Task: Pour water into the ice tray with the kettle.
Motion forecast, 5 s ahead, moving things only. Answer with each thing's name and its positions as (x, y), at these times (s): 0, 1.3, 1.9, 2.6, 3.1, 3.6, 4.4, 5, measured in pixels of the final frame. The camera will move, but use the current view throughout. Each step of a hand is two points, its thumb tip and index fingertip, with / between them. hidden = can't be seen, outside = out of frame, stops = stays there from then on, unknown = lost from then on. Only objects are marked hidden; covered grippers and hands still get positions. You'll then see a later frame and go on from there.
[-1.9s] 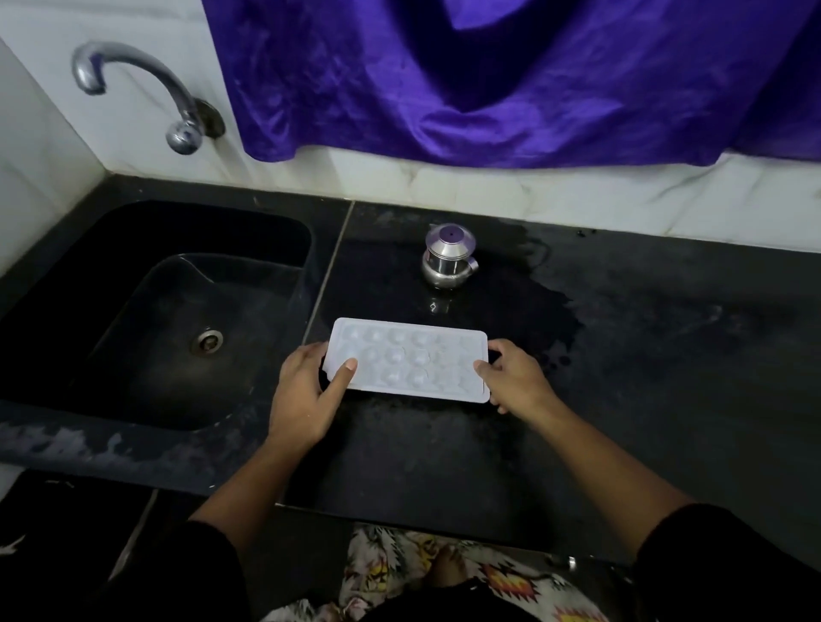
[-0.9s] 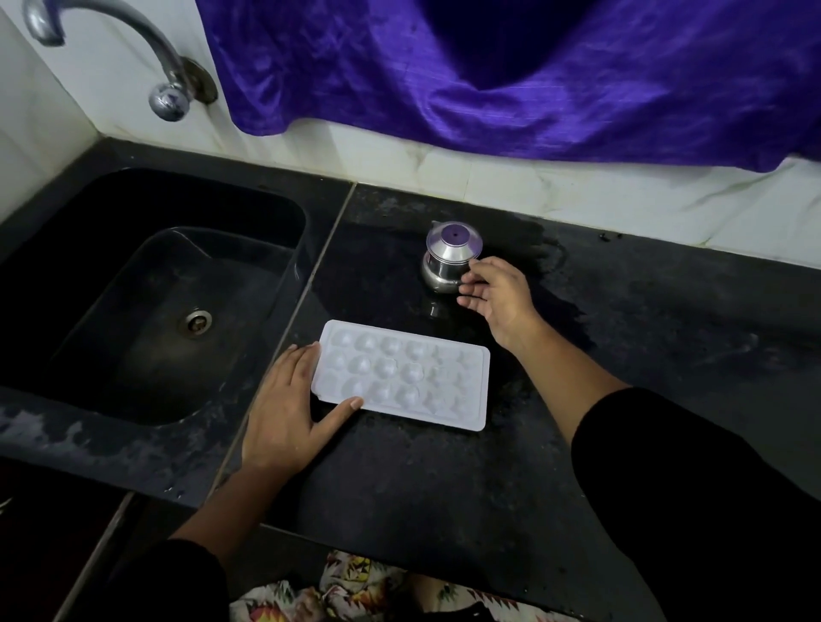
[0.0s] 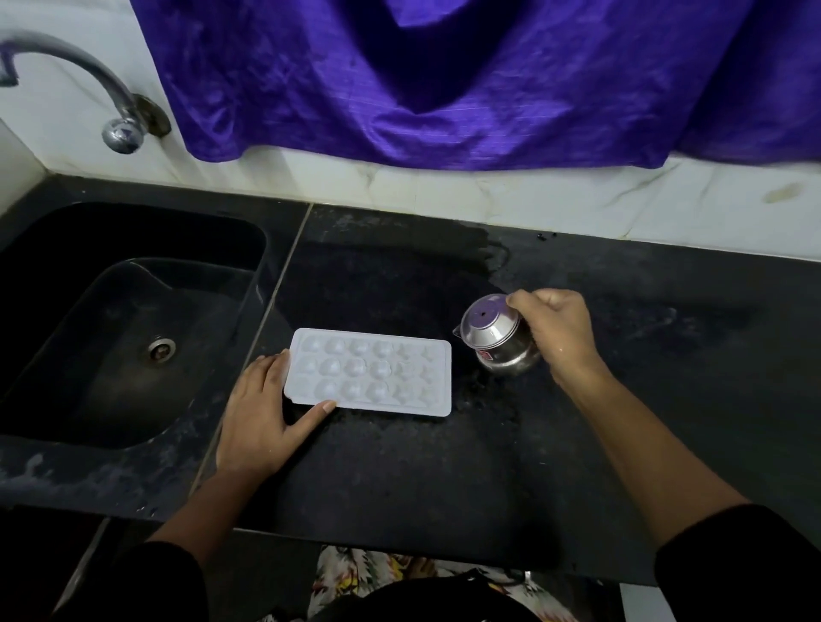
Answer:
small steel kettle with lid: (498, 333) (464, 322) (477, 290) (434, 313) (442, 287) (396, 308) (391, 281) (385, 291)
right hand: (511, 297)/(526, 326) (462, 283)/(490, 308) (507, 252)/(506, 264) (426, 273)/(455, 295) (461, 247)/(461, 261) (387, 268)/(416, 287) (389, 235)/(407, 260) (378, 245)/(400, 268)

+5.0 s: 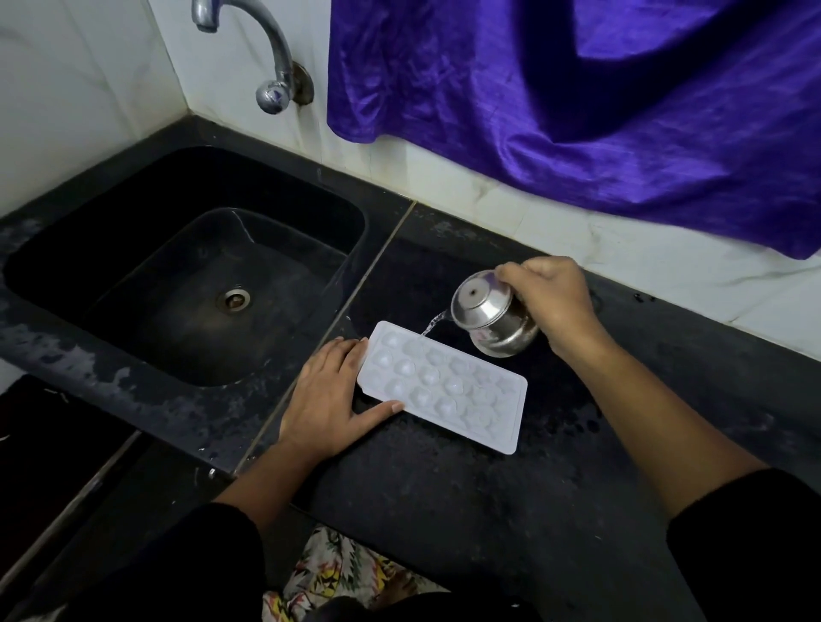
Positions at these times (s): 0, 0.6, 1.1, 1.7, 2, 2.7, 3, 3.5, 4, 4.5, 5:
small steel kettle with lid: (493, 313) (463, 298) (456, 299) (460, 305) (436, 324) (487, 302) (475, 326) (467, 328) (527, 322) (487, 345) (528, 343)
right hand: (499, 266)/(515, 295) (463, 258)/(493, 284) (456, 259)/(483, 282) (465, 263)/(490, 292) (430, 282)/(461, 301) (519, 264)/(520, 284) (479, 284)/(514, 312) (470, 285)/(502, 312) (558, 281)/(555, 301) (484, 301)/(515, 328) (550, 298)/(558, 333)

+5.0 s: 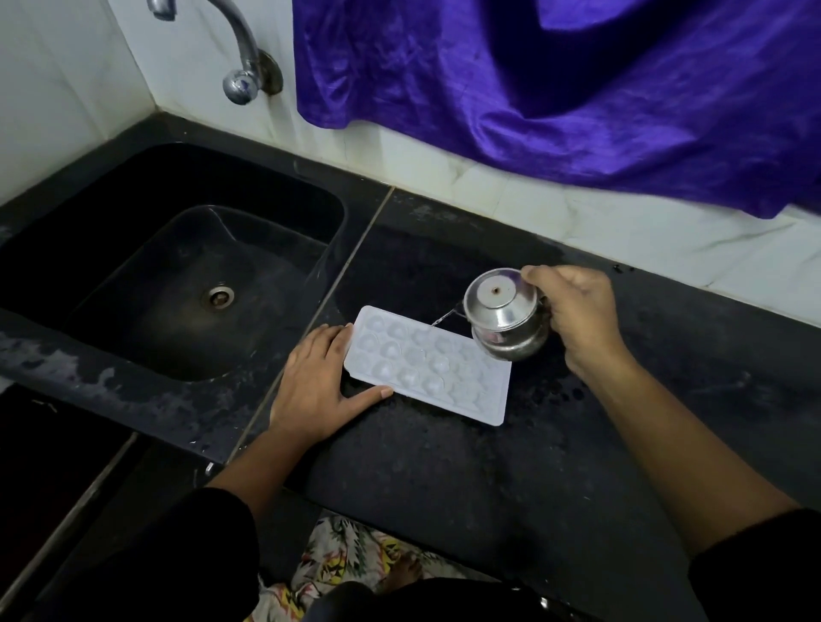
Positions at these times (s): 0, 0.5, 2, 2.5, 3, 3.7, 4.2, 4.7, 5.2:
small steel kettle with lid: (507, 314) (521, 324) (522, 339) (578, 340) (572, 350) (609, 360) (576, 379) (584, 376) (552, 365)
right hand: (525, 269)/(535, 302) (525, 282)/(560, 313) (522, 298)/(554, 326) (617, 303)/(612, 317) (580, 312)/(618, 347) (648, 324)/(650, 353) (591, 342)/(626, 384) (607, 337)/(638, 381) (576, 322)/(604, 368)

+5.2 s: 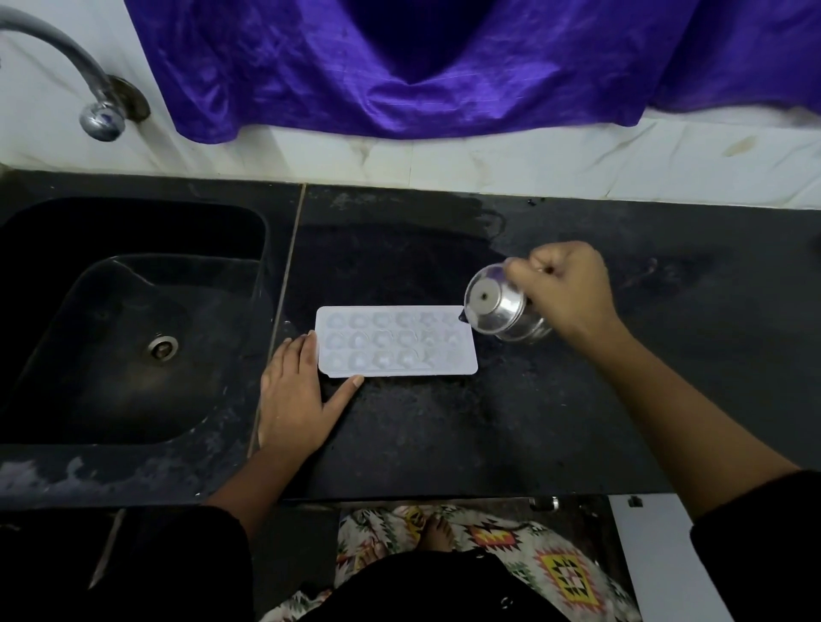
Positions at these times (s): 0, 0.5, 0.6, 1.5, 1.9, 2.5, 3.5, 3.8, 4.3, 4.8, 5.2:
small steel kettle with lid: (504, 304) (477, 313) (488, 308) (444, 309) (465, 301) (425, 304) (416, 287) (382, 304) (425, 281) (363, 298) (341, 307)
right hand: (512, 261)/(546, 293) (477, 276)/(512, 302) (489, 270)/(525, 295) (437, 276)/(473, 295) (468, 261)/(504, 284) (418, 269)/(455, 288) (413, 245)/(451, 269) (368, 269)/(405, 289) (422, 232)/(455, 260) (346, 261)/(386, 276) (319, 267)/(353, 289)

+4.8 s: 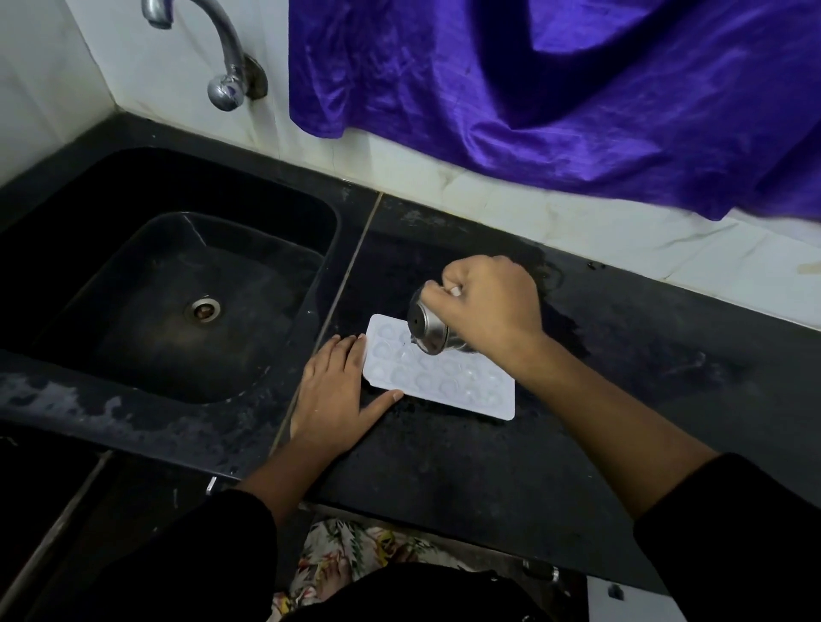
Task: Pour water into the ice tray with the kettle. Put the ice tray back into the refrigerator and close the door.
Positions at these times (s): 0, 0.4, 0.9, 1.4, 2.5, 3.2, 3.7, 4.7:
white plastic ice tray: (437, 367) (437, 367) (437, 367) (437, 367) (437, 367) (436, 366) (439, 365) (121, 506)
small steel kettle with lid: (436, 321) (414, 323) (470, 320) (494, 269) (496, 257) stops
left hand: (396, 387)/(358, 339) (396, 386)/(358, 340) (397, 386)/(359, 339) (400, 388)/(362, 338) (403, 387)/(364, 339) (395, 379)/(369, 341) (356, 334)/(370, 365) outside
right hand: (433, 283)/(469, 307) (405, 281)/(433, 311) (489, 279)/(500, 304) (519, 261)/(514, 284) (532, 299)/(530, 299) (521, 382)/(510, 366) (519, 367)/(514, 353) (214, 420)/(210, 412)

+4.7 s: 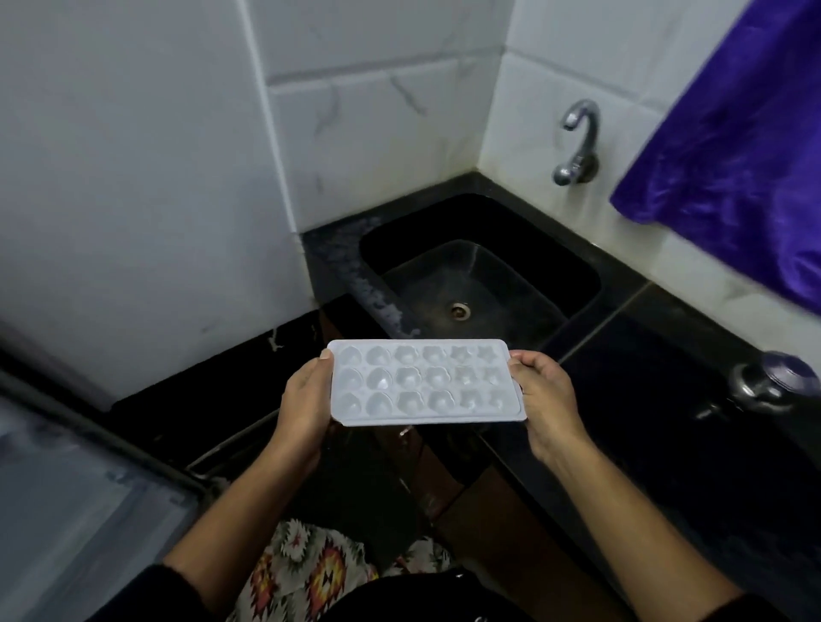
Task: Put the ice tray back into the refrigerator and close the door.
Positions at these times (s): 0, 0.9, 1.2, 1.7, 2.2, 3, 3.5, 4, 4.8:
white plastic ice tray: (426, 381) (164, 482) outside outside hidden hidden hidden hidden hidden
left hand: (325, 351)/(352, 365) outside/(62, 564) outside unknown
right hand: (501, 362)/(499, 357) (232, 377)/(226, 377) (37, 481)/(33, 484) outside outside unknown

